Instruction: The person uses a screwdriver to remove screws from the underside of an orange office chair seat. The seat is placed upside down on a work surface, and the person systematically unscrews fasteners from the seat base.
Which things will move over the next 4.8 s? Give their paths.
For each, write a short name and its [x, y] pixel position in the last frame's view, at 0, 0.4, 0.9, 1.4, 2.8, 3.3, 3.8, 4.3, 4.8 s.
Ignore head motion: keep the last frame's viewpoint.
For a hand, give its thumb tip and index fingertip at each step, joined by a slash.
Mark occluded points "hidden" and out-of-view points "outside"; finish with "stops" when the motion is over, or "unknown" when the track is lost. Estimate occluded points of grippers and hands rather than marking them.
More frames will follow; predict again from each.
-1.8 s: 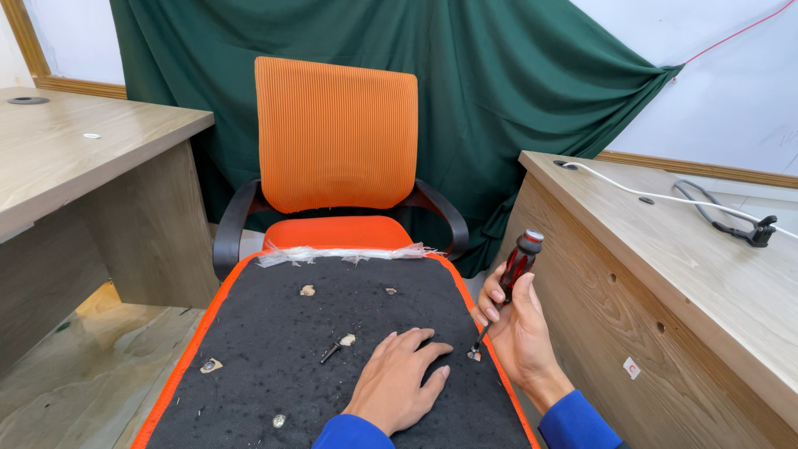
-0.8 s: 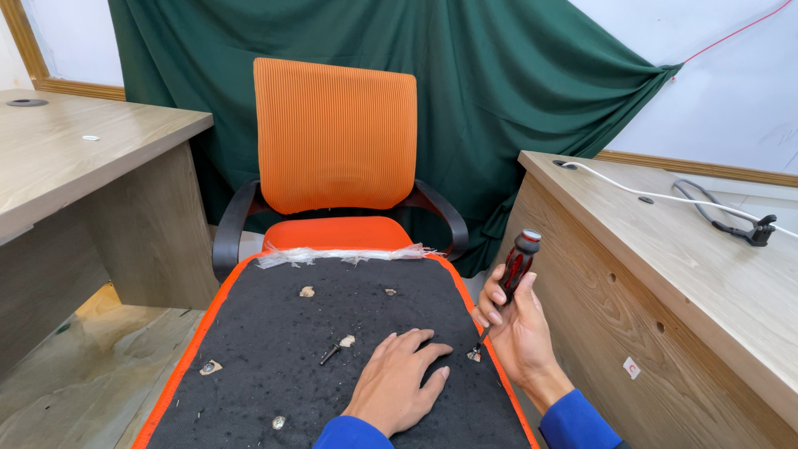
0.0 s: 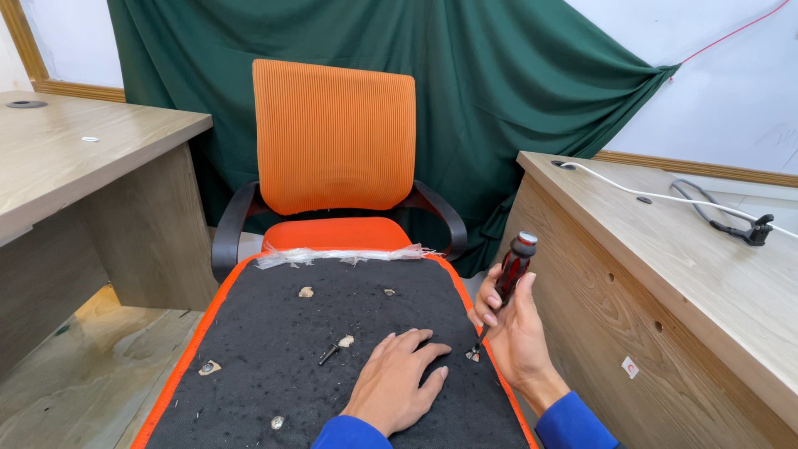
red and black screwdriver: [509, 276] [509, 276] [509, 272] [510, 272] [495, 270] [492, 271] [496, 267] [501, 271] [503, 272]
left hand: [442, 372]/[444, 351] [443, 371]/[445, 351] [443, 370]/[446, 349] [479, 379]/[477, 356] stops
right hand: [535, 272]/[492, 275] [530, 273]/[490, 274] [532, 272]/[496, 269] [533, 272]/[495, 265] [506, 277]/[487, 251] [499, 278]/[482, 256] [505, 274]/[481, 265] [522, 270]/[486, 271] [525, 273]/[488, 271]

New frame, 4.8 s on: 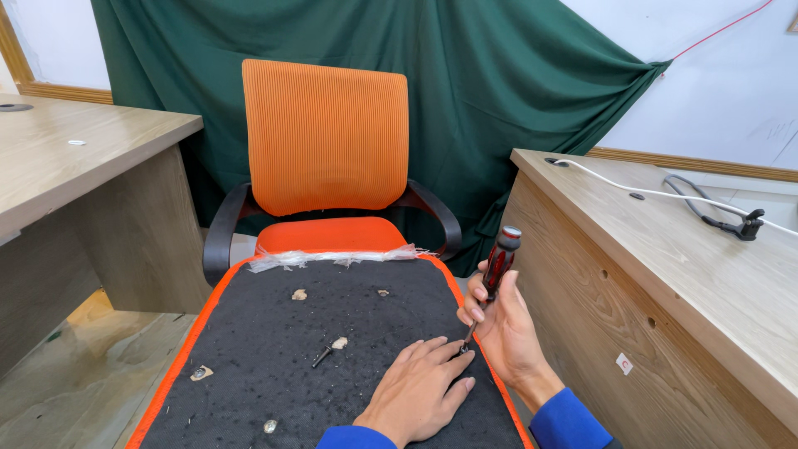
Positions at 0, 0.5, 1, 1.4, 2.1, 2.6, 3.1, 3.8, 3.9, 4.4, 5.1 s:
red and black screwdriver: [495, 271] [490, 273] [495, 275] [495, 270] [495, 271] [497, 277] [497, 273] [495, 272] [496, 271] [516, 270] [509, 281]
short black screw: [464, 349] [464, 349] [464, 349] [464, 349] [464, 349] [464, 349] [464, 349] [463, 348] [464, 347] [461, 346] [403, 356]
left hand: [470, 382]/[468, 354] [469, 383]/[469, 356] [468, 384]/[468, 357] [468, 383]/[468, 357] [469, 383]/[469, 358] [468, 383]/[468, 357] [469, 384]/[469, 357] [470, 382]/[470, 355] [471, 380]/[470, 355] [468, 382]/[470, 353] [427, 353]/[409, 359]
right hand: [516, 271]/[480, 270] [512, 271]/[477, 275] [520, 271]/[480, 275] [512, 272]/[484, 276] [516, 270]/[479, 274] [519, 271]/[479, 277] [517, 272]/[483, 275] [519, 269]/[479, 273] [520, 269]/[478, 272] [543, 267]/[505, 256] [534, 273]/[496, 264]

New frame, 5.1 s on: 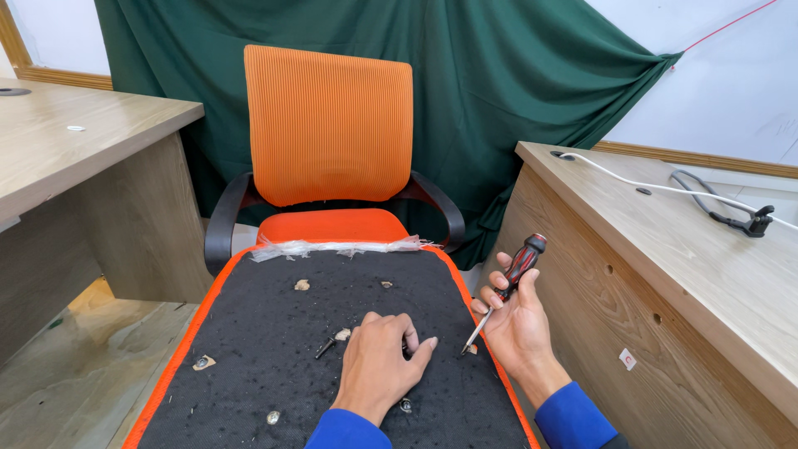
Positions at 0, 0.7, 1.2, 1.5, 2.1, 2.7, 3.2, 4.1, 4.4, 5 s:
red and black screwdriver: [512, 274] [470, 298] [478, 298] [494, 288] [484, 294] [462, 277] [438, 304] [455, 305] [451, 306] [458, 304]
short black screw: [407, 348] [402, 332] [370, 307] stops
left hand: [429, 345]/[410, 351] [403, 329]/[391, 334] [324, 286]/[311, 276] [264, 299]/[225, 278] [249, 315]/[192, 323] [400, 369]/[407, 350] [421, 388]/[416, 383] [419, 410]/[415, 394] [403, 406]/[413, 393] [403, 406]/[417, 392]
right hand: [538, 268]/[500, 257] [465, 287]/[451, 284] [470, 285]/[460, 284] [481, 279]/[486, 290] [460, 300]/[478, 308] [485, 272]/[440, 267] [453, 304]/[416, 304] [465, 303]/[436, 302] [460, 305]/[430, 306] [470, 304]/[438, 303]

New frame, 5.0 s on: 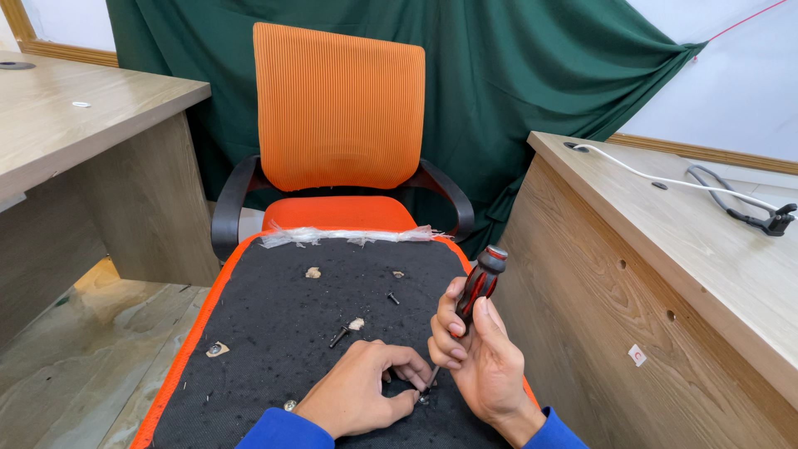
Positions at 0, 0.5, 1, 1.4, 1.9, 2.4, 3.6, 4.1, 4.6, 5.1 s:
red and black screwdriver: [473, 297] [469, 298] [457, 300] [449, 303] [455, 303] [447, 302] [443, 307] [444, 295] [448, 299] [451, 299]
left hand: [414, 397]/[428, 384] [414, 396]/[428, 383] [425, 404]/[426, 387] [431, 397]/[428, 381] [431, 393]/[427, 383] [432, 395]/[426, 382] [427, 400]/[420, 386] [429, 401]/[421, 382] [410, 393]/[416, 379] [406, 377]/[405, 341]
right hand: [484, 297]/[452, 295] [491, 299]/[448, 302] [477, 301]/[435, 298] [471, 298]/[423, 304] [486, 300]/[438, 303] [463, 302]/[433, 307] [462, 296]/[418, 315] [463, 293]/[430, 299] [468, 293]/[429, 304] [475, 293]/[430, 299]

